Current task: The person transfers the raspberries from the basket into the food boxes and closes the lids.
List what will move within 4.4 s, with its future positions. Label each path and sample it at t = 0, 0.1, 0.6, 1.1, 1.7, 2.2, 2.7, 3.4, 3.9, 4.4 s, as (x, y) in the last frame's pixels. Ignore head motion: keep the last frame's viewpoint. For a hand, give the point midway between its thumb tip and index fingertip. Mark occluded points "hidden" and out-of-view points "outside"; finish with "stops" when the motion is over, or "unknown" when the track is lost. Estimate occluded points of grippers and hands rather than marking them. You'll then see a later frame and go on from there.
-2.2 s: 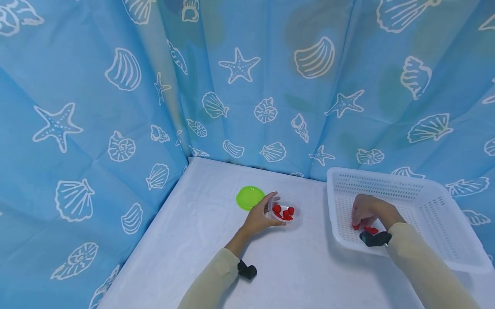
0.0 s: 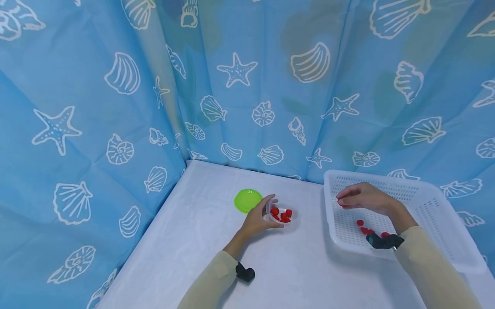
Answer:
red raspberry: (340, 202) (339, 201) (335, 196) (319, 193) (296, 195) (288, 200) (285, 207) (287, 215) hidden hidden
right hand: (337, 199) (337, 199) (334, 191) (318, 190) (297, 190) (288, 196) (285, 204) (286, 207) (305, 189) (344, 186)

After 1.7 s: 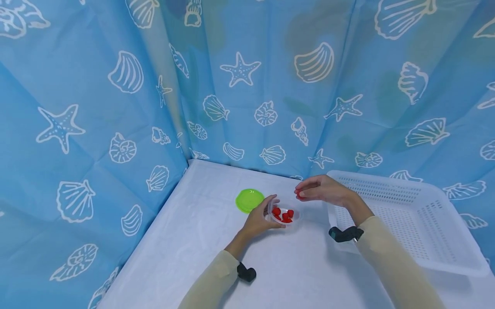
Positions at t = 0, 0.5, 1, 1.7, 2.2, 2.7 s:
red raspberry: (299, 195) (290, 201) (287, 207) (289, 216) hidden hidden
right hand: (300, 191) (290, 197) (287, 204) (288, 207) (307, 189) (346, 187)

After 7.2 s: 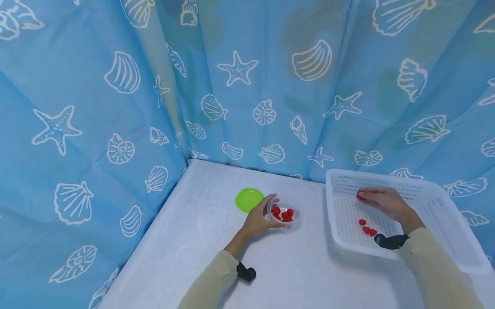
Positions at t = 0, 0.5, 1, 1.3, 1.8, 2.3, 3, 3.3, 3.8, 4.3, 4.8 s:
red raspberry: (360, 197) (345, 178) (316, 181) (300, 187) (291, 197) (287, 207) (286, 216) hidden hidden hidden hidden
right hand: (358, 183) (344, 175) (315, 178) (301, 185) (291, 195) (288, 204) (288, 204) (296, 192) (336, 182) (356, 202) (358, 215)

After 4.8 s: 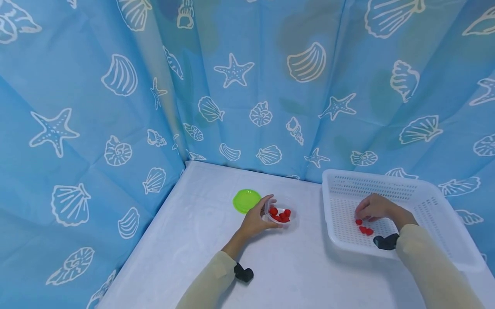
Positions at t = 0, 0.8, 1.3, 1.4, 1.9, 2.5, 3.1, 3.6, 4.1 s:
red raspberry: (359, 222) (355, 219) (353, 216) (353, 216) (350, 211) (347, 193) (332, 179) (309, 180) (288, 195)
right hand: (354, 214) (352, 215) (350, 214) (350, 214) (347, 211) (344, 192) (331, 178) (308, 179) (288, 194)

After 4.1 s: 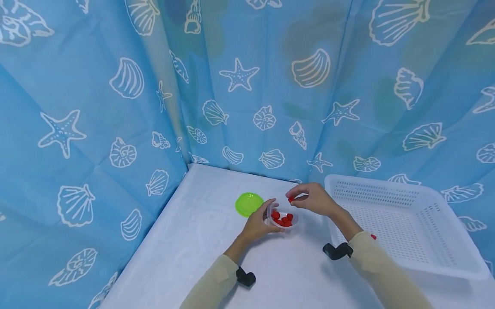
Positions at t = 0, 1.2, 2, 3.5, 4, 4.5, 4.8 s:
red raspberry: (291, 199) (285, 218) hidden hidden hidden hidden hidden
red raspberry: (374, 237) (374, 237) (374, 237) hidden hidden (366, 236) (359, 227)
right hand: (290, 198) (286, 214) (321, 188) unknown

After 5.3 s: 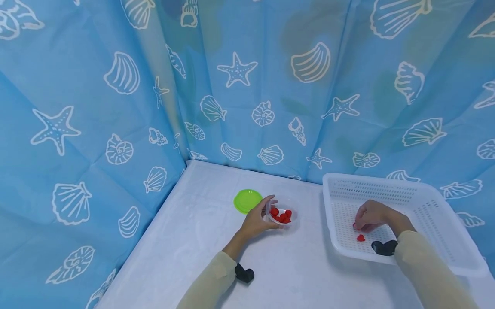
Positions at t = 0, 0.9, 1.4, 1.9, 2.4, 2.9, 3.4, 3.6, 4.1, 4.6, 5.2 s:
red raspberry: (356, 226) (351, 220) (344, 206) (338, 195) (319, 190) (300, 196) (288, 204) (286, 205) (284, 209) stops
right hand: (354, 223) (346, 216) (342, 201) (337, 192) (319, 189) (300, 194) (288, 202) (286, 205) (283, 209) (288, 204) (318, 190)

